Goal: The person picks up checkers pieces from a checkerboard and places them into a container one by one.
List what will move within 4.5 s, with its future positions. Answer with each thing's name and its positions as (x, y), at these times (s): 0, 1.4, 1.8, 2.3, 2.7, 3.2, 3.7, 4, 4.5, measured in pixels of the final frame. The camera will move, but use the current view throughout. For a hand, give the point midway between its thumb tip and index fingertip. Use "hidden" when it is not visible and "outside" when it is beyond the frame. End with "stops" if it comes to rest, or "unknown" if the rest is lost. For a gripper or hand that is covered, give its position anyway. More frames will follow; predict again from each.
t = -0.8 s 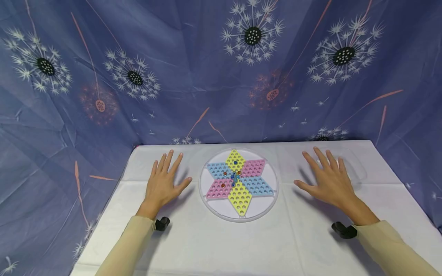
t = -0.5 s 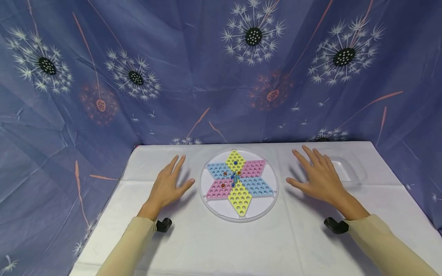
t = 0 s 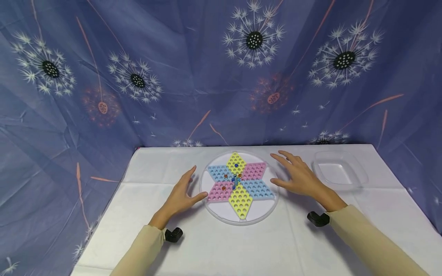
red glass marble: (240, 176) (239, 175) (239, 175) (239, 176) (240, 175) (243, 172) (249, 166) (257, 161) (273, 154)
left hand: (205, 180) (209, 193) stops
right hand: (276, 168) (245, 177) (243, 177) (243, 177) (245, 177) (249, 173) (254, 168) (262, 162) (279, 156)

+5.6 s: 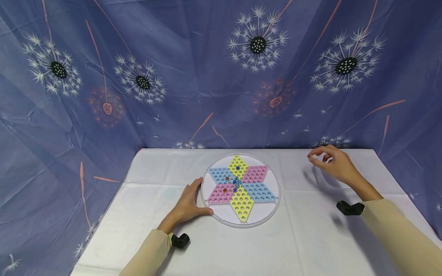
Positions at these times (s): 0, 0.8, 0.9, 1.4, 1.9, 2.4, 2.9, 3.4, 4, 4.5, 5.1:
red glass marble: (309, 156) (321, 160) (322, 161) (324, 168) (323, 171) (322, 171) hidden hidden hidden hidden hidden
right hand: (314, 158) (327, 162) (327, 163) (328, 170) (327, 174) (326, 174) (326, 171) (326, 168) (320, 156) (308, 151) (285, 150)

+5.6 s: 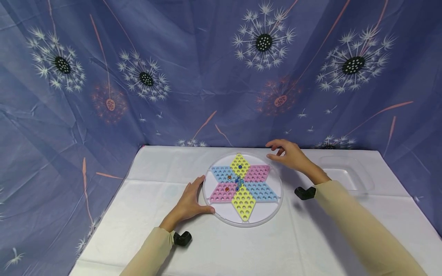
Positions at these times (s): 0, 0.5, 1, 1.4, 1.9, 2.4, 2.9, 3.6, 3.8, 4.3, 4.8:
blue glass marble: (240, 166) (240, 166) (240, 166) (240, 166) (240, 166) (240, 167) (240, 167) (242, 163) (242, 161) (243, 158) (245, 155)
right hand: (271, 152) (256, 155) (247, 161) (244, 166) (244, 168) (243, 168) (244, 168) (246, 166) (246, 164) (248, 161) (249, 157)

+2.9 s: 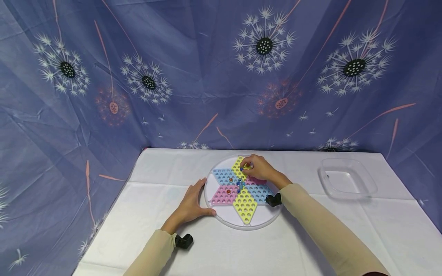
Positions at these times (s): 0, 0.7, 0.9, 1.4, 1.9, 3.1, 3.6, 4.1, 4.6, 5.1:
blue glass marble: (242, 169) (243, 165) (243, 163) (244, 160) (246, 157) (268, 156) (287, 155) (309, 156) (328, 161) (334, 163)
right hand: (245, 171) (247, 168) (248, 166) (249, 163) (250, 159) (272, 158) (292, 156) (313, 158) (332, 162) (338, 165)

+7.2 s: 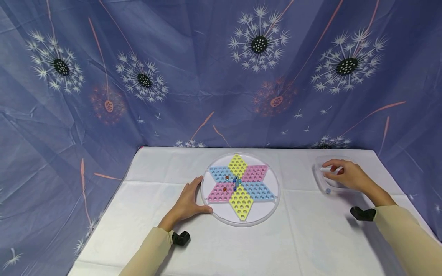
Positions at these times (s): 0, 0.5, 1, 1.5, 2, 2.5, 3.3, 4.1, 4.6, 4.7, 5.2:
right hand: (327, 171) (327, 166) (321, 157) (312, 146) (300, 143) (287, 142) (256, 150) (240, 168) (239, 177) stops

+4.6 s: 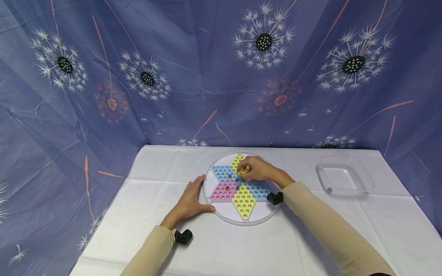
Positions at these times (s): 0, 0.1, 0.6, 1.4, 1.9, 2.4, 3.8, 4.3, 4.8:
green glass marble: (239, 176) (239, 176) (239, 175) (239, 171) (240, 161) (242, 158) (265, 155) (283, 154) (304, 154)
right hand: (242, 176) (243, 177) (243, 178) (241, 173) (243, 163) (245, 160) (270, 157) (288, 156) (309, 156)

